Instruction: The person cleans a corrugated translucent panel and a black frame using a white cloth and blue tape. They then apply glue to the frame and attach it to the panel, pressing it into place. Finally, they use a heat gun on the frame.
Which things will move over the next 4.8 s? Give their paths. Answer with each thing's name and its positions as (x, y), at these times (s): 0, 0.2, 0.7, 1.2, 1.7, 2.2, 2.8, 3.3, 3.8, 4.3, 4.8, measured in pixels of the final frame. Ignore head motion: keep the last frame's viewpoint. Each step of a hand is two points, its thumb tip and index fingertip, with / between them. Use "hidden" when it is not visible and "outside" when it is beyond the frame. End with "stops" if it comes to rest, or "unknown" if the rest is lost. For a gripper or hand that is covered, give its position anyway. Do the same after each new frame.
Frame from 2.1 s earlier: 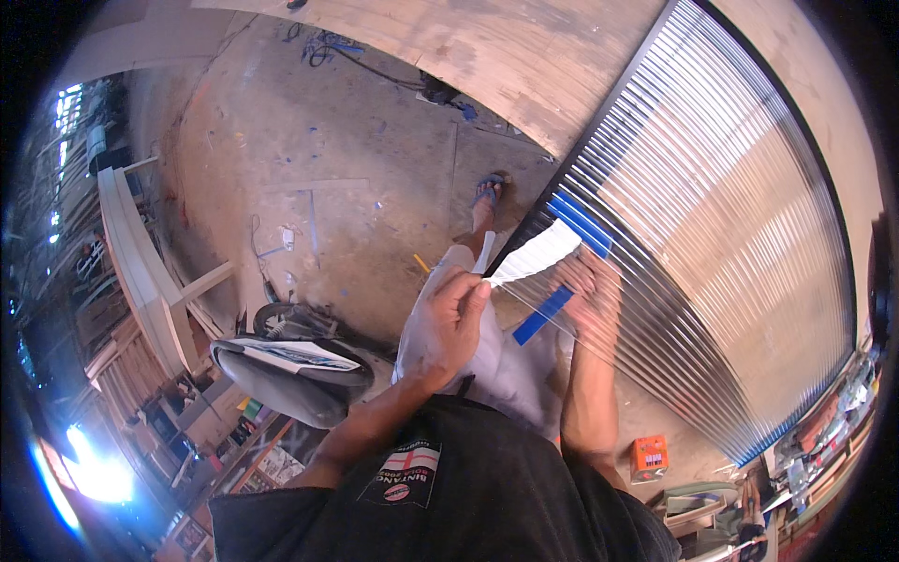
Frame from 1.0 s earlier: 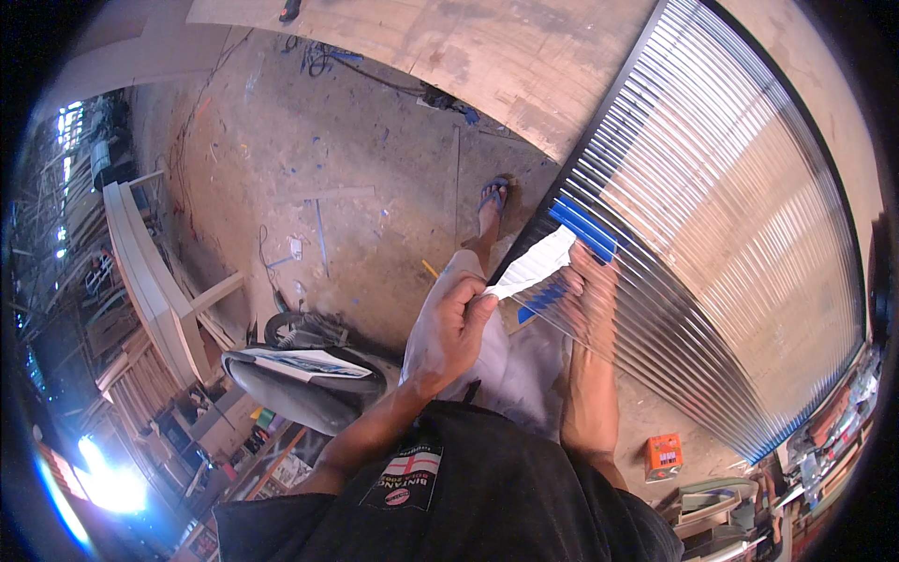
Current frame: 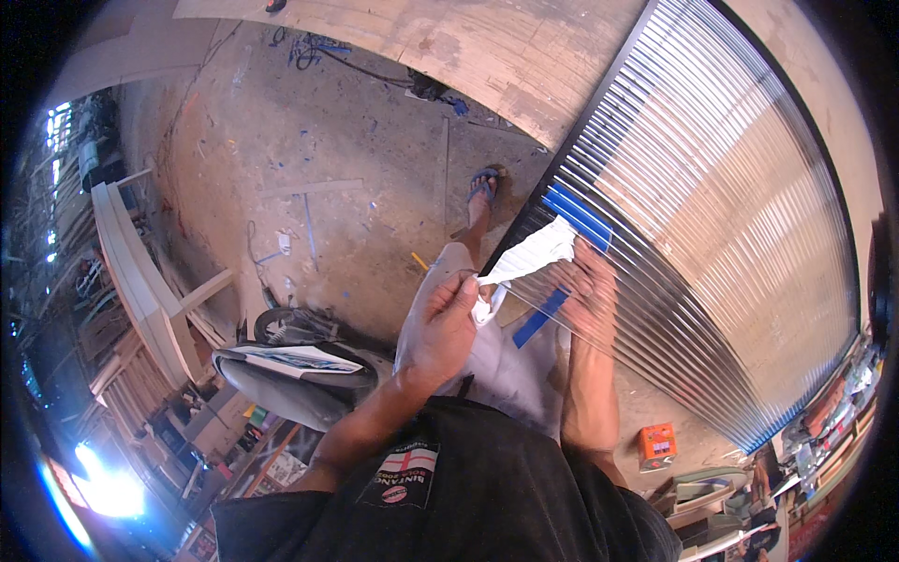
thin metal blade with blue tape: (548, 309) (553, 303) (579, 299) (566, 300) (557, 293) (552, 296) (553, 291) (545, 290) (543, 285) (546, 300) (554, 305)
left hand: (469, 279)/(487, 282) (462, 281)/(479, 281) (470, 278)/(477, 283) (472, 279)/(488, 262) (473, 283)/(479, 287) (469, 279)/(484, 283) (469, 280)/(481, 277) (478, 283)/(483, 282) (486, 292)/(483, 283) (470, 281)/(467, 281) (468, 281)/(479, 295)
right hand: (575, 244)/(578, 239) (570, 242)/(575, 235) (557, 275)/(568, 236) (559, 254)/(574, 248) (564, 245)/(576, 240) (566, 241)/(578, 242) (569, 238)/(577, 229) (574, 236)/(577, 237) (565, 233)/(573, 237) (576, 248)/(580, 248) (574, 247)/(584, 242)

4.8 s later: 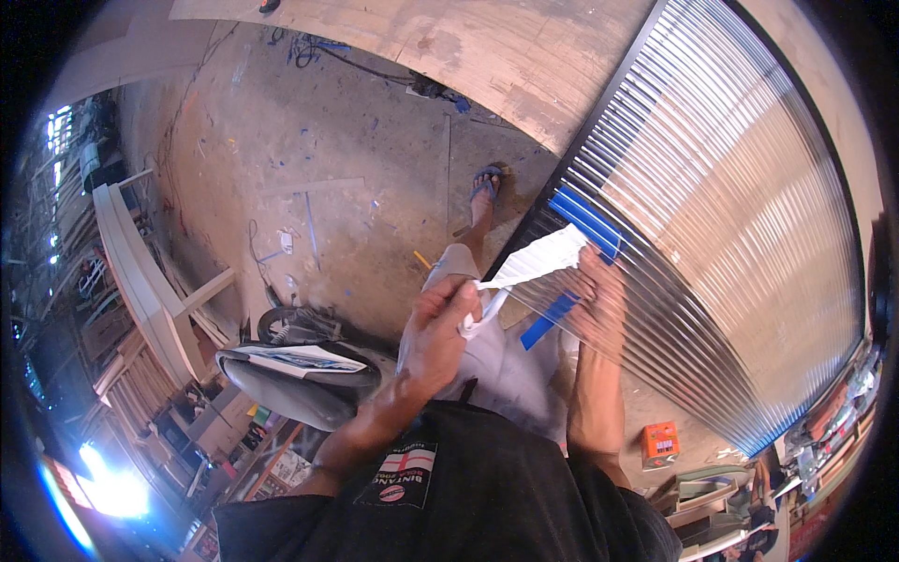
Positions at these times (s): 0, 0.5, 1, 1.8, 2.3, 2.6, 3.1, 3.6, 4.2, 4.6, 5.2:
white cloth strip: (531, 261) (535, 262) (545, 268) (547, 267) (547, 266) (549, 263) (536, 269) (518, 271) (523, 279) stops
thin metal blade with blue tape: (558, 311) (553, 308) (571, 306) (571, 300) (570, 296) (575, 295) (572, 294) (585, 300) (591, 295) (565, 288) (575, 290)
left hand: (470, 287)/(481, 300) (474, 292)/(480, 294) (484, 290)/(488, 293) (500, 287)/(501, 293) (502, 288)/(505, 289) (498, 287)/(505, 289) (483, 286)/(489, 295) stops
right hand: (578, 250)/(588, 245) (581, 251)/(591, 247) (598, 264)/(607, 253) (610, 255)/(607, 259) (613, 253)/(608, 263) (604, 255)/(610, 255) (595, 253)/(601, 235) (561, 281)/(570, 259) (558, 280)/(561, 264) (562, 257)/(572, 245) (565, 263)/(577, 242)

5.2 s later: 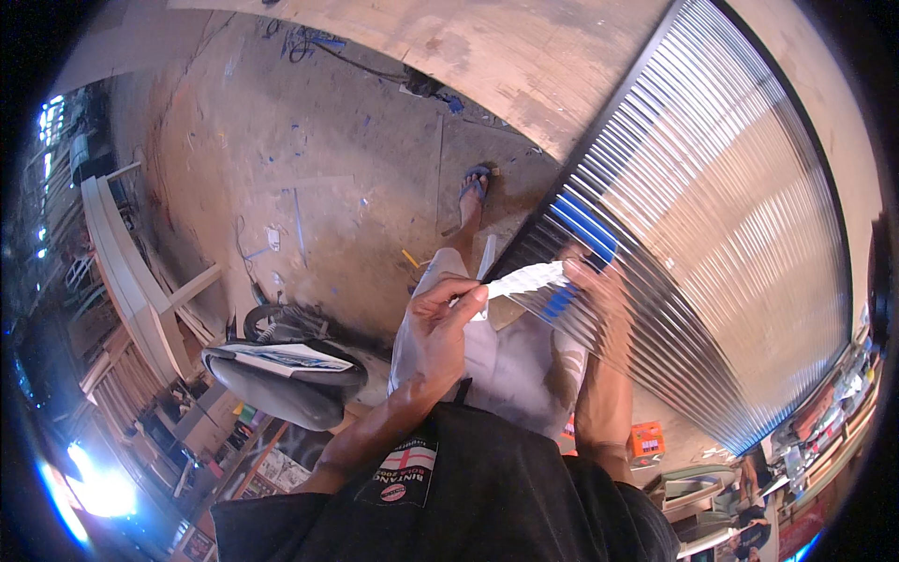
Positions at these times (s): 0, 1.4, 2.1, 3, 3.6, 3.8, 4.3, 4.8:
left hand: (480, 294)/(484, 291) (488, 279)/(495, 260) (492, 282)/(496, 260) (500, 281)/(501, 258) (481, 293)/(488, 284) (477, 292)/(481, 292) (488, 293)/(492, 292) (467, 289)/(473, 285)
right hand: (559, 266)/(570, 246) (586, 250)/(577, 233) (579, 247)/(567, 227) (601, 245)/(579, 224) (548, 270)/(555, 244) (548, 253)/(552, 234) (572, 254)/(570, 236) (563, 253)/(564, 238)

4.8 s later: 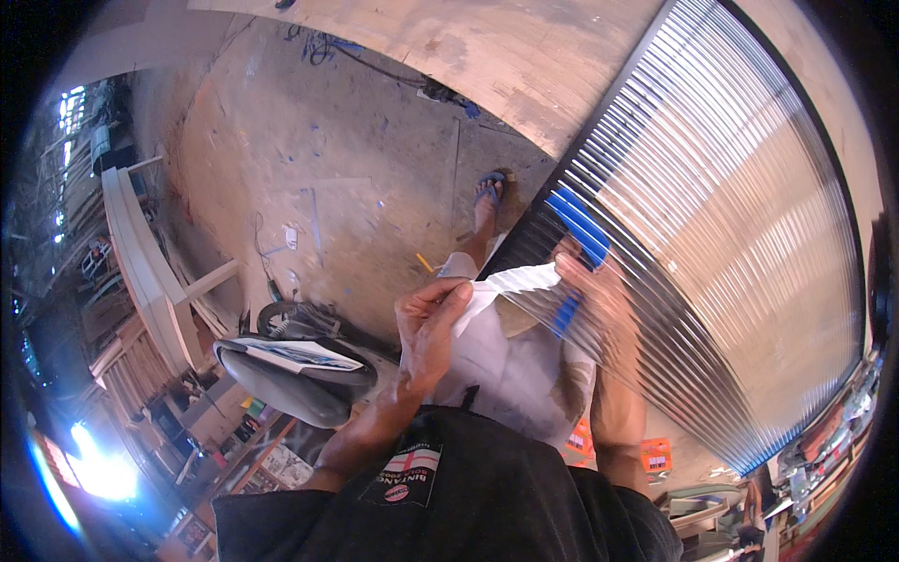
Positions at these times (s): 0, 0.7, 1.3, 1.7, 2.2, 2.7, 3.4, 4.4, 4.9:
white cloth strip: (506, 282) (511, 278) (516, 278) (513, 280) (520, 276) (530, 284) (539, 313) (496, 354) (578, 281)
thin metal blade with blue tape: (575, 299) (572, 294) (579, 292) (577, 291) (580, 293) (581, 297) (588, 333) (591, 320) (593, 310)
left hand: (467, 288)/(475, 285) (470, 288)/(480, 287) (483, 285)/(493, 283) (488, 285)/(495, 286) (489, 288)/(495, 285) (500, 299)/(504, 297) (517, 323)/(519, 323) (485, 347)/(490, 335) (533, 362)/(542, 333)
right hand: (568, 257)/(570, 242) (575, 259)/(573, 243) (576, 255)/(572, 241) (570, 249)/(565, 236) (580, 256)/(573, 243) (586, 263)/(578, 250) (590, 291)/(584, 278) (511, 371)/(510, 353) (577, 308)/(586, 288)

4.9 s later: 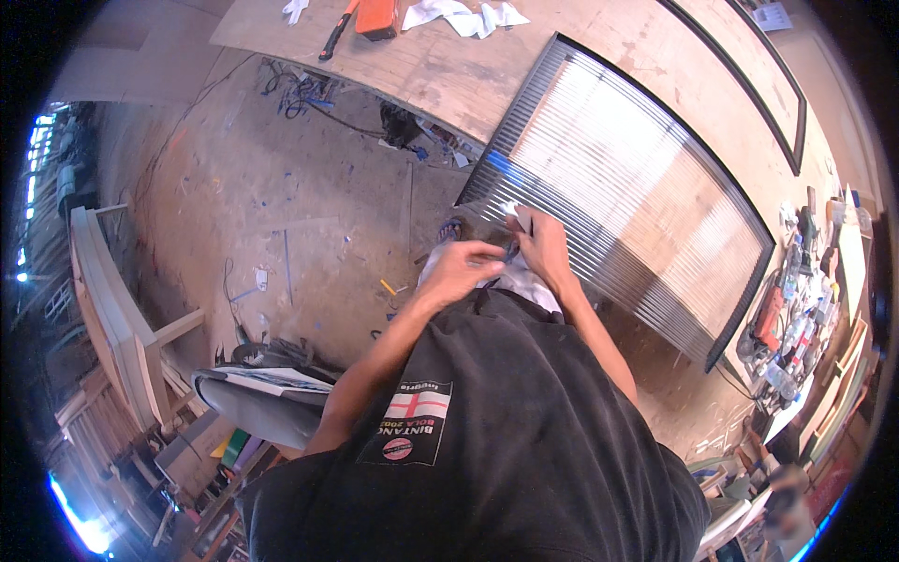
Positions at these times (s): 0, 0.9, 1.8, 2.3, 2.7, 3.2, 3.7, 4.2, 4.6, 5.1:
white cloth strip: (510, 209) (483, 193) (483, 188) (485, 185) (495, 202) (481, 200) (475, 206) (494, 217) (474, 210) (477, 205)
thin metal blade with blue tape: (523, 225) (536, 227) (533, 217) (538, 212) (542, 226) (531, 222) (526, 230) (540, 241) (524, 243) (532, 221)
left hand: (494, 266)/(496, 252) (369, 285)/(366, 286) (373, 310)/(373, 310) (366, 306)/(365, 307) (369, 304)/(369, 306) (372, 300)/(371, 301) (371, 302)/(371, 304) (370, 296)/(368, 296) stops
right hand: (512, 224)/(516, 214) (495, 213)/(483, 191) (504, 209)/(485, 189) (508, 201)/(487, 184) (508, 214)/(490, 195) (501, 218)/(481, 200) (497, 226)/(476, 206) (505, 229)/(490, 212) (492, 229)/(475, 210) (494, 218)/(473, 207)

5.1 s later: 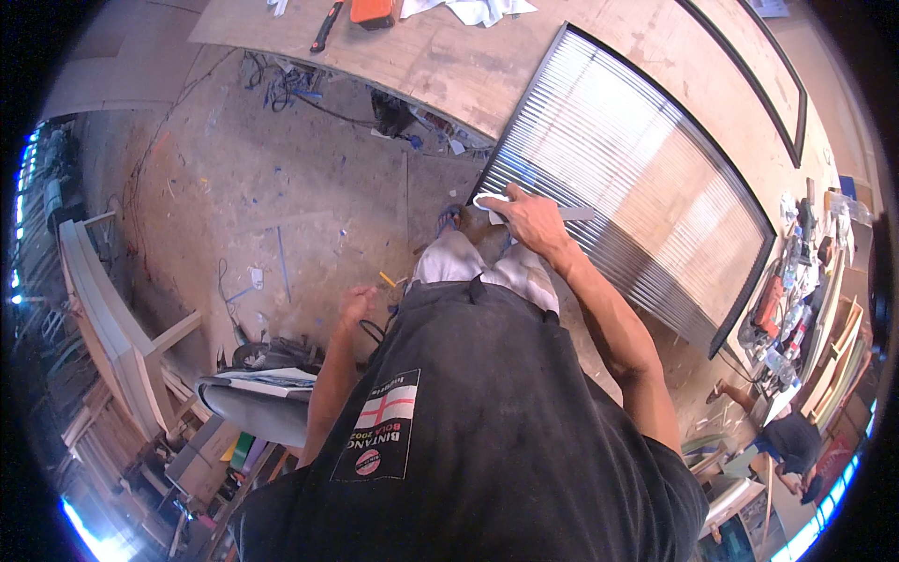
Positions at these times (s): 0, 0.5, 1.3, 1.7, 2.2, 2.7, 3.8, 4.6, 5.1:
white cloth strip: (487, 201) (487, 202) (495, 199) (516, 157) (442, 222) (427, 241) (452, 218) stops
thin metal blade with blue tape: (544, 216) (543, 219) (548, 235) (563, 207) (460, 242) (509, 282) (510, 228) stops
left hand: (375, 288)/(373, 289) (375, 288)/(372, 288) (375, 285)/(373, 285) (377, 281)/(374, 281) (447, 223)/(461, 214) (423, 209)/(429, 207) (475, 196)/(470, 200) (462, 188)/(466, 201) (461, 190)/(468, 202)
right hand: (505, 215)/(483, 203) (512, 215)/(486, 200) (516, 224)/(497, 203) (523, 190)/(515, 174) (453, 247)/(448, 226) (514, 253)/(507, 244) (541, 190)/(508, 175) stops

